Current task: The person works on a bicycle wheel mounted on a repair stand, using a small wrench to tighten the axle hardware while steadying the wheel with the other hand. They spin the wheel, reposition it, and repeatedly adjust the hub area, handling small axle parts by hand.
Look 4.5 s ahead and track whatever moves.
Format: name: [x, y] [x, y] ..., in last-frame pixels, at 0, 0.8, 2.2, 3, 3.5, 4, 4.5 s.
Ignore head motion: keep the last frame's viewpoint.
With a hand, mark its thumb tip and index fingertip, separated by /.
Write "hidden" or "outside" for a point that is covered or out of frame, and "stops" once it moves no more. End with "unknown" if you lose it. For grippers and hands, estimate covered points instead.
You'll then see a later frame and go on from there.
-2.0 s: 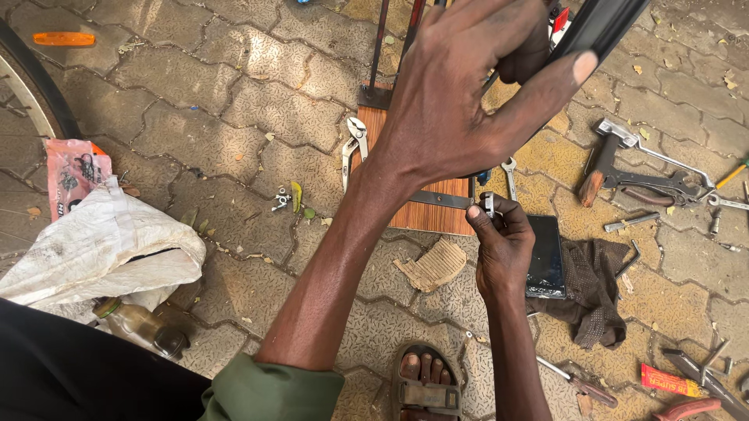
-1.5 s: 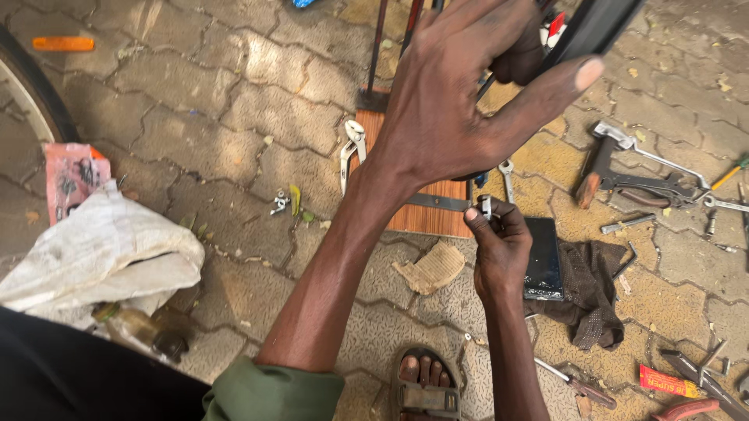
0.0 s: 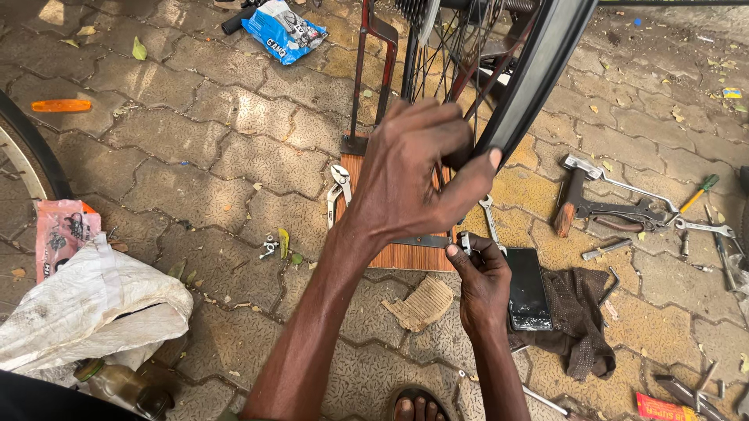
black spoked bicycle wheel: [497, 64] [512, 73] [454, 95] [549, 5] outside outside outside
small round silver spoke wrench: [465, 242] [465, 243] [523, 252] hidden hidden outside hidden
left hand: [491, 167]/[467, 165] [525, 127]/[481, 127] [428, 230]/[424, 197] [494, 178]/[485, 144] [576, 106]/outside [594, 93]/outside [640, 51]/outside
right hand: [452, 252]/[462, 243] [450, 252]/[460, 244] [514, 259]/[514, 254] [518, 111]/[540, 56] outside outside outside

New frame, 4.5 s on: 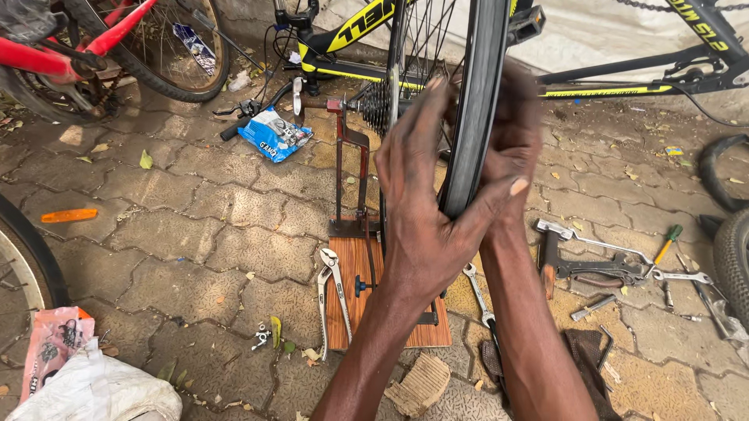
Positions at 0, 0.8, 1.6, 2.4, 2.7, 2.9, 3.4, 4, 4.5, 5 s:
black spoked bicycle wheel: [466, 99] [471, 114] [474, 97] [474, 120] [467, 156] [452, 196] [435, 230] [432, 230] [420, 234] [409, 239]
small round silver spoke wrench: hidden hidden hidden hidden hidden [499, 211] [452, 320] [449, 325] stops
left hand: [516, 184]/[436, 103] [512, 181]/[446, 102] [534, 137]/[466, 51] [516, 137]/[470, 75] [516, 168]/[469, 114] [449, 233]/[433, 194] [382, 245]/[391, 228] [458, 243]/[421, 243] [450, 244]/[420, 248] [444, 246]/[416, 245]
right hand: [466, 109]/[488, 83] [460, 115]/[455, 91] [463, 117]/[476, 78] [475, 111]/[463, 100] [499, 131]/[493, 135] [478, 224]/[483, 213] [431, 330]/[443, 329] [428, 331]/[438, 327] [425, 332]/[434, 329] [423, 333]/[432, 330]

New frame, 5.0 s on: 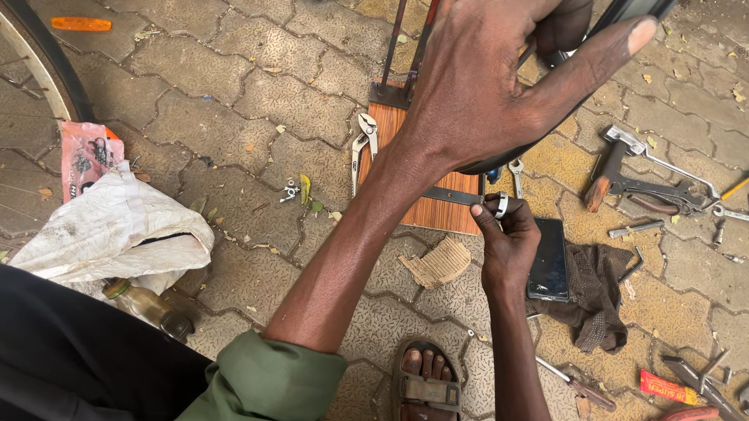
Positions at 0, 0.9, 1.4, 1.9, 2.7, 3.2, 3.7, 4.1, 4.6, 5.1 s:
black spoked bicycle wheel: [573, 35] [570, 88] [551, 56] [559, 63] [574, 42] [573, 48] [621, 59] [581, 36] [542, 13] outside
small round silver spoke wrench: [501, 206] [500, 206] [500, 206] [501, 206] [500, 206] [503, 205] [546, 203] [565, 193] [559, 171] [597, 96]
left hand: [642, 45]/[576, 51] [613, 27]/[567, 16] [641, 52]/[612, 11] [638, 29]/[601, 13] [640, 49]/[576, 67] [654, 19]/[615, 12] outside [513, 56]/[508, 62] [483, 125]/[475, 160] [560, 133]/[544, 116]
right hand: [475, 209]/[486, 208] [474, 210]/[486, 208] [474, 209]/[487, 208] [473, 210]/[486, 209] [474, 210]/[487, 209] [476, 210]/[487, 208] [535, 202]/[524, 200] [557, 200]/[549, 193] [546, 182]/[549, 176] [635, 0]/outside

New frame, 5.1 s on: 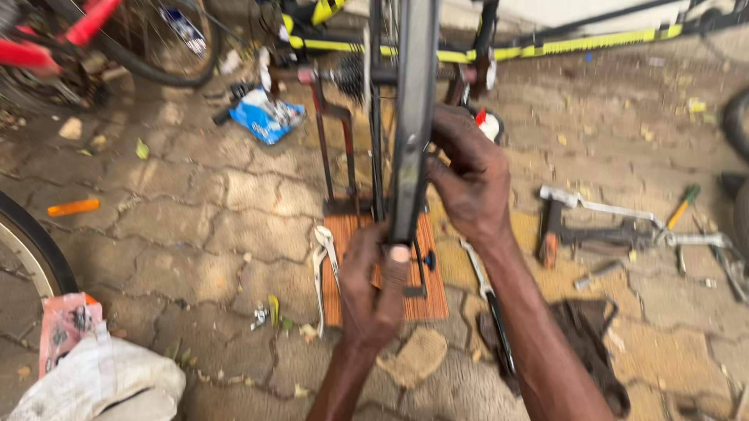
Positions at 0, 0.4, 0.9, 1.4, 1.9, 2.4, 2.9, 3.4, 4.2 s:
black spoked bicycle wheel: [410, 99] [399, 47] [388, 40] [395, 52] [394, 45] [398, 46] [394, 74] [394, 33] outside
small round silver spoke wrench: [439, 208] [421, 146] [384, 19] [384, 24] [384, 29] [383, 13] hidden hidden hidden
left hand: [392, 256]/[398, 235] [394, 187]/[400, 167] [389, 165]/[396, 149] [390, 161]/[396, 145] [391, 114]/[367, 53] [400, 99]/[379, 45] [402, 62]/[408, 41] [398, 37]/outside [395, 21]/outside
right hand: [414, 157]/[414, 113] [425, 6]/[384, 16] [367, 23]/outside [418, 23]/[418, 29] [386, 57]/[386, 3] [395, 38]/outside [431, 31]/[422, 22] outside [420, 50]/[408, 36]

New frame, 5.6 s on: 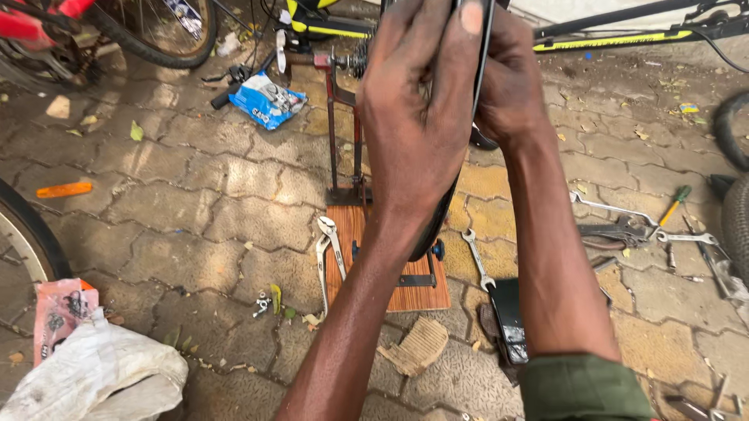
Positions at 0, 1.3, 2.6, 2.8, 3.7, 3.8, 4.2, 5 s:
black spoked bicycle wheel: [456, 70] [424, 200] [417, 189] [415, 190] [415, 188] [415, 188] [415, 186] [414, 211]
left hand: [462, 33]/outside [434, 207]/[410, 197] [443, 198]/[412, 206] [439, 196]/[411, 205] [439, 195]/[405, 205] [439, 195]/[406, 203] [438, 195]/[408, 204] [425, 179]/[410, 172]
right hand: [450, 37]/[442, 18] [430, 290]/[436, 286] [422, 294]/[429, 282] stops

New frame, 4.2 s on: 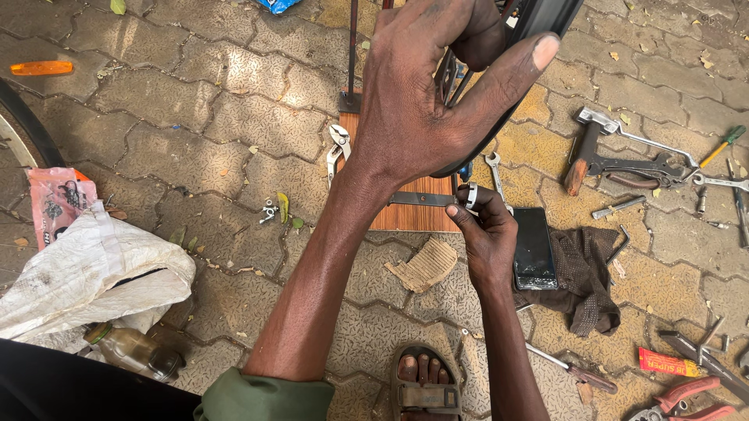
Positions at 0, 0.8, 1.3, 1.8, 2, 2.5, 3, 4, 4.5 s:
black spoked bicycle wheel: [506, 41] [498, 78] [499, 66] [531, 9] [522, 43] [458, 44] outside outside outside
small round silver spoke wrench: [472, 196] [470, 197] [472, 196] [493, 197] [507, 203] [517, 214] [529, 130] outside outside
left hand: [540, 55]/[486, 71] [540, 15]/[498, 20] [540, 35]/[533, 21] [543, 52]/[516, 57] [458, 68]/[461, 78] [426, 134]/[422, 153] [443, 130]/[457, 135] outside outside
right hand: [449, 210]/[458, 197] [449, 211]/[459, 196] [449, 210]/[459, 196] [479, 204]/[477, 199] [494, 212]/[494, 204] [504, 223]/[505, 213] [522, 154]/[534, 134] outside outside

